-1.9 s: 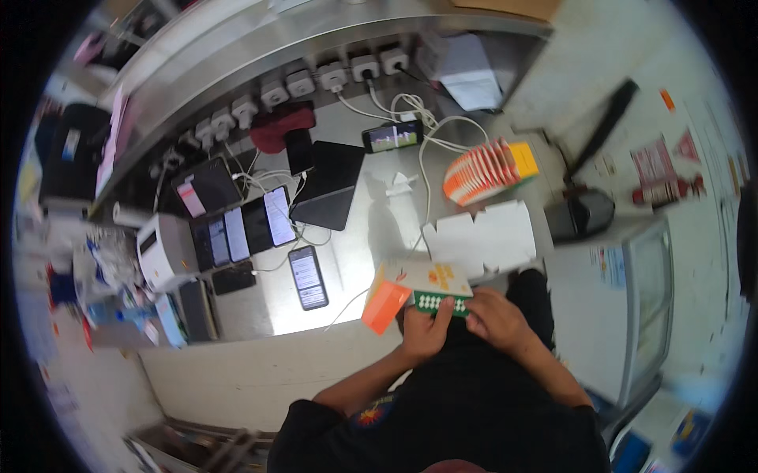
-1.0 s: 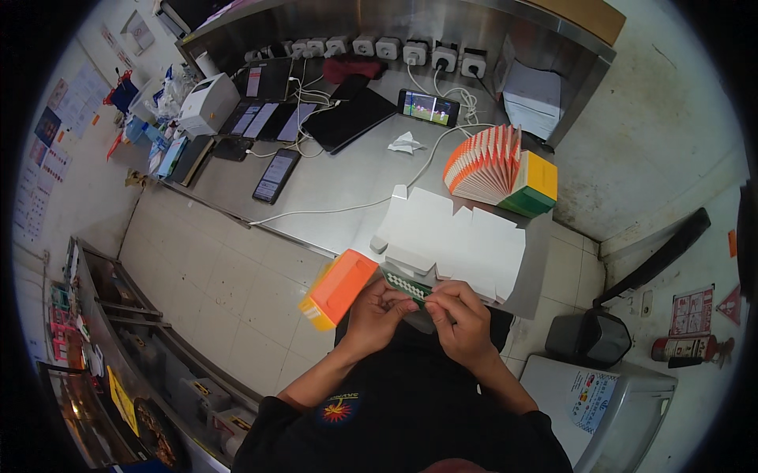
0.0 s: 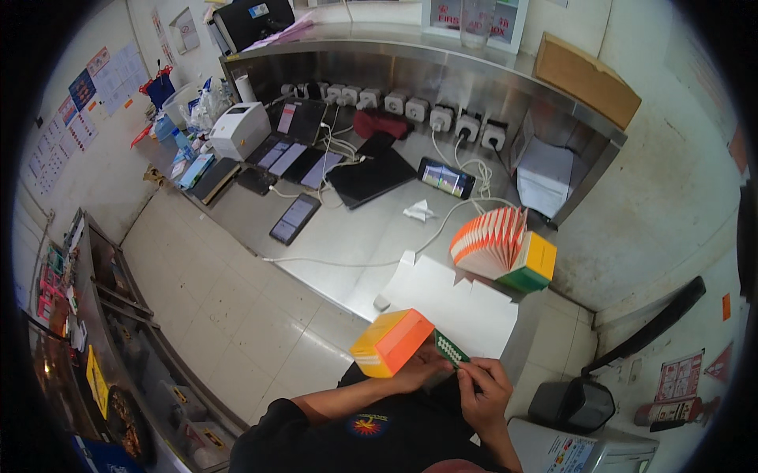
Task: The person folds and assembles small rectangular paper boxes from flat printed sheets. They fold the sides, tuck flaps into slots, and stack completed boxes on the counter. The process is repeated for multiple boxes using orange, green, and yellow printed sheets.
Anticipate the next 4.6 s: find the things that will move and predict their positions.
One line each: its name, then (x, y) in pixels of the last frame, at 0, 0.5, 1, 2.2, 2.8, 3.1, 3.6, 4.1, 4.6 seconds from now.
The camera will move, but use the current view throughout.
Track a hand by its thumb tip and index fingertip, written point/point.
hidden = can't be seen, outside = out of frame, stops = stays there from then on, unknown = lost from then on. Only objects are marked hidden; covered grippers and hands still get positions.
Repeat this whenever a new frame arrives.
orange, green and yellow paper box: (409, 343) (412, 299) (385, 304) (410, 305) (414, 302) (408, 304) (413, 297) (408, 293) (401, 299)
left hand: (448, 364)/(453, 359) (457, 327)/(462, 322) (437, 323)/(439, 320) (448, 318)/(449, 310) (452, 328)/(458, 313) (442, 318)/(446, 311) (441, 326)/(451, 318) (447, 323)/(449, 324) (443, 327)/(450, 325)
right hand: (462, 373)/(463, 365) (467, 331)/(469, 324) (441, 329)/(443, 316) (456, 321)/(466, 315) (458, 321)/(468, 309) (451, 320)/(463, 308) (449, 329)/(458, 319) (447, 335)/(455, 322) (447, 338)/(451, 329)

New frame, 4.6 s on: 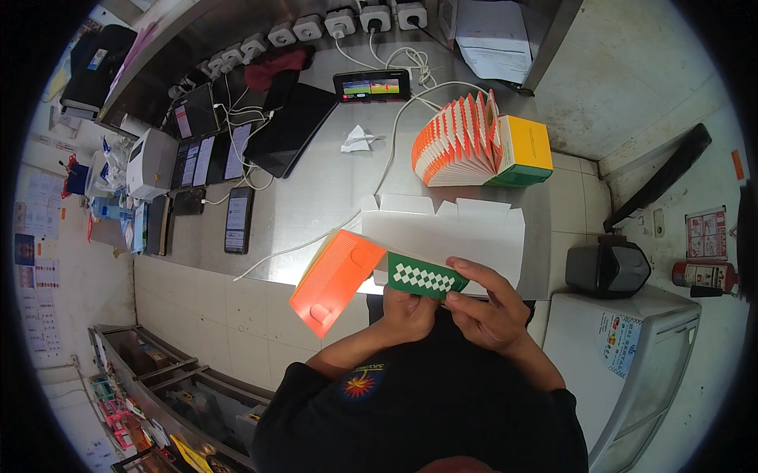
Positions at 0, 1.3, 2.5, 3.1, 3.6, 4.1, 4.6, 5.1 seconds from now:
orange, green and yellow paper box: (377, 274) (481, 270) (450, 288) (470, 248) (564, 207) (505, 147) stops
orange, green and yellow paper box: (444, 235) (444, 235) (444, 235) (444, 235) (444, 235) (444, 235) (440, 242) (490, 234)
left hand: (440, 281)/(447, 276) (426, 303)/(426, 280) (438, 237)/(435, 241) (441, 250)/(438, 244) (474, 261)/(443, 208) (462, 288)/(459, 258) (455, 268)/(458, 260) (475, 280)/(475, 273)
right hand: (448, 301)/(448, 294) (489, 306)/(495, 303) (462, 264)/(463, 263) (488, 251)/(468, 245) (544, 231)/(536, 208) (490, 159)/(494, 127) (533, 205)/(528, 171) (472, 291)/(499, 277)

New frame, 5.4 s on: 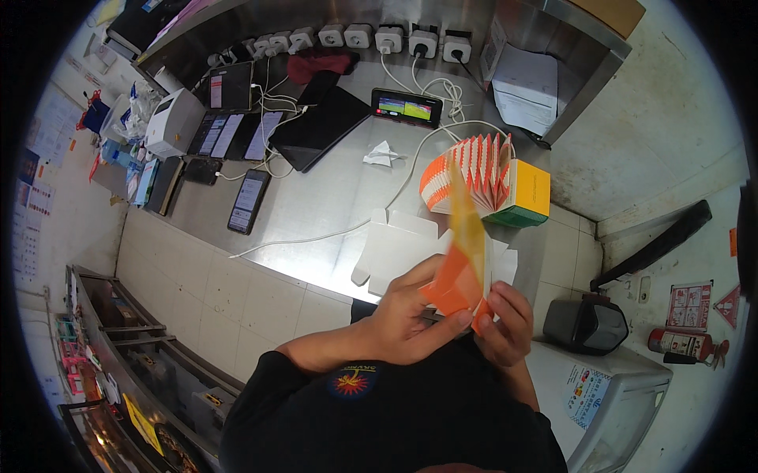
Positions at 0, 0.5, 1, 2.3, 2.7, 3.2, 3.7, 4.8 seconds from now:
orange, green and yellow paper box: (464, 251) (509, 264) (463, 287) (484, 262) (477, 245) (452, 268) (455, 249) (293, 245)
left hand: (470, 318)/(478, 297) (494, 348)/(505, 326) (472, 323)/(491, 305) (481, 330)/(484, 293) (467, 314)/(450, 283) (483, 320)/(494, 309) (478, 309)/(486, 299) (342, 309)/(322, 254)
right hand: (463, 318)/(476, 313) (475, 339)/(496, 327) (502, 327)/(503, 327) (482, 321)/(493, 324) (491, 314)/(501, 317) (498, 320)/(512, 312) (483, 307)/(493, 304) (331, 271)/(333, 257)

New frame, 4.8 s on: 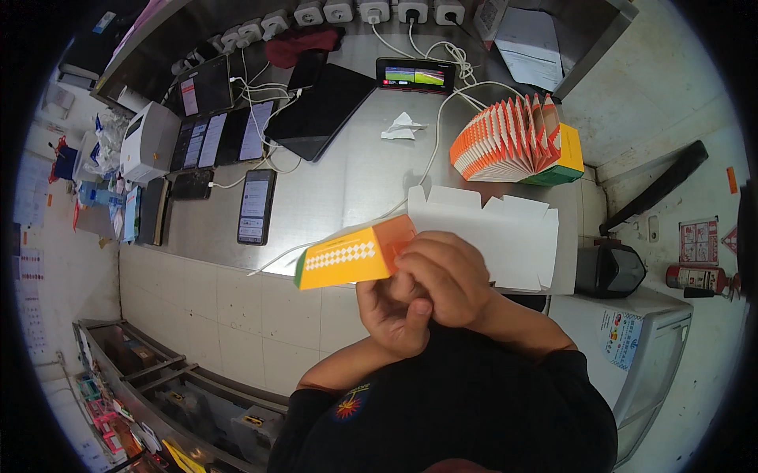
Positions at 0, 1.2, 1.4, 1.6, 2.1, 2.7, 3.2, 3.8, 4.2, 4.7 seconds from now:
orange, green and yellow paper box: (361, 251) (282, 260) (293, 237) (334, 235) (407, 256) (465, 243) (436, 246) (435, 236) (439, 245) (459, 261)
left hand: (422, 310)/(380, 252) (323, 286)/(318, 289) (353, 282)/(360, 277) (387, 279)/(396, 271) (366, 269)/(381, 243) (506, 281)/(509, 264) (502, 265)/(506, 251) (500, 265)/(504, 254) (500, 262)/(502, 256) (512, 288)/(511, 249)
right hand: (399, 269)/(405, 254) (402, 112)/(421, 100) (373, 194)/(378, 156) (412, 253)/(413, 208) (437, 309)/(444, 303) (524, 282)/(530, 272) (525, 262)/(519, 256) (515, 270)/(512, 260) (508, 268)/(513, 258) (521, 262)/(529, 255)

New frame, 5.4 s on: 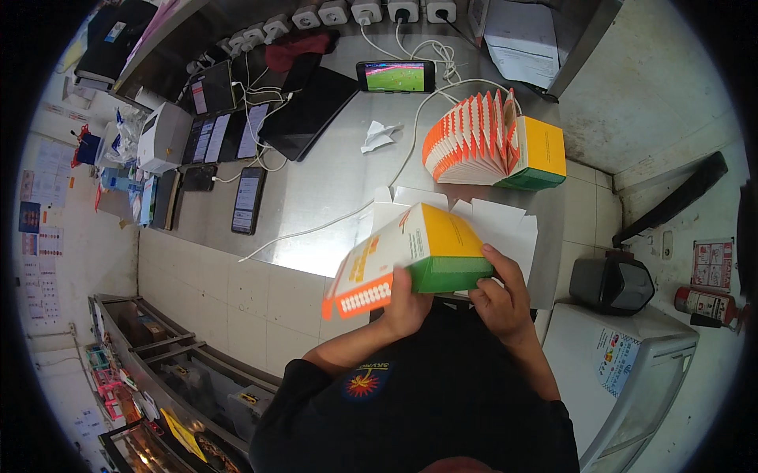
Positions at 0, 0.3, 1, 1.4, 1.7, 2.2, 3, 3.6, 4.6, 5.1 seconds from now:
orange, green and yellow paper box: (409, 258) (403, 261) (401, 270) (399, 266) (405, 273) (425, 246) (461, 228) (449, 253) (457, 234) (460, 237)
left hand: (386, 251)/(424, 223) (447, 273)/(438, 242) (440, 288)/(443, 248) (447, 293)/(445, 248) (450, 291)/(458, 257) (480, 296)/(485, 279) (414, 251)/(409, 242) (481, 290)/(484, 282) (479, 280)/(486, 264) (490, 309)/(498, 262)
right hand: (468, 280)/(482, 277) (477, 286)/(479, 281) (471, 281)/(474, 272) (472, 283)/(475, 277) (479, 281)/(483, 275) (473, 286)/(494, 275) (480, 291)/(505, 254) (496, 296)/(508, 285) (491, 283)/(496, 273) (501, 273)/(507, 266)

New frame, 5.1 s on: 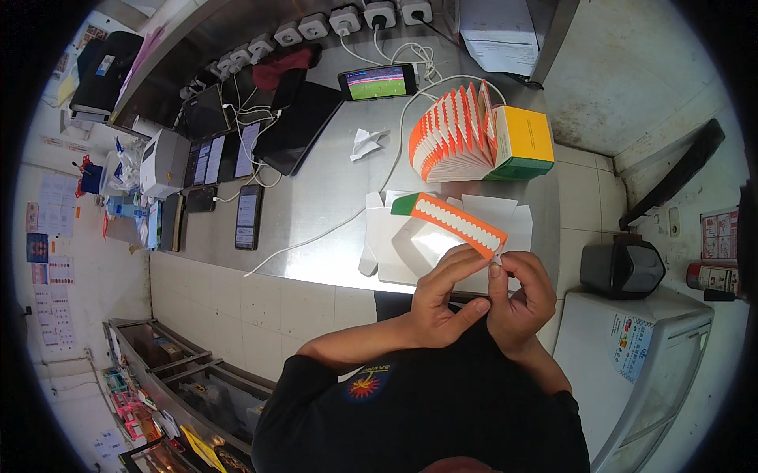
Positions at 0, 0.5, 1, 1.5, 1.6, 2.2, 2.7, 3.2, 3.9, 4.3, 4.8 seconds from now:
orange, green and yellow paper box: (448, 234) (451, 237) (434, 246) (426, 255) (408, 258) (289, 322) (283, 322) (296, 313) (403, 263) (464, 230) (434, 231)
left hand: (485, 304)/(488, 256) (475, 288)/(483, 259) (473, 279)/(475, 264) (482, 271)/(485, 247) (469, 264)/(469, 237) (316, 324)/(299, 305) (303, 323)/(298, 306) (327, 322)/(321, 298) (361, 288)/(392, 254) (437, 267)/(451, 237) (463, 285)/(466, 278)
right hand: (493, 267)/(498, 259) (495, 270)/(500, 263) (481, 286)/(482, 277) (479, 285)/(489, 267) (463, 283)/(470, 265) (303, 356)/(297, 336) (295, 331)/(276, 334) (315, 316)/(305, 312) (426, 295)/(427, 286) (474, 278)/(483, 262) (469, 280)/(505, 214)

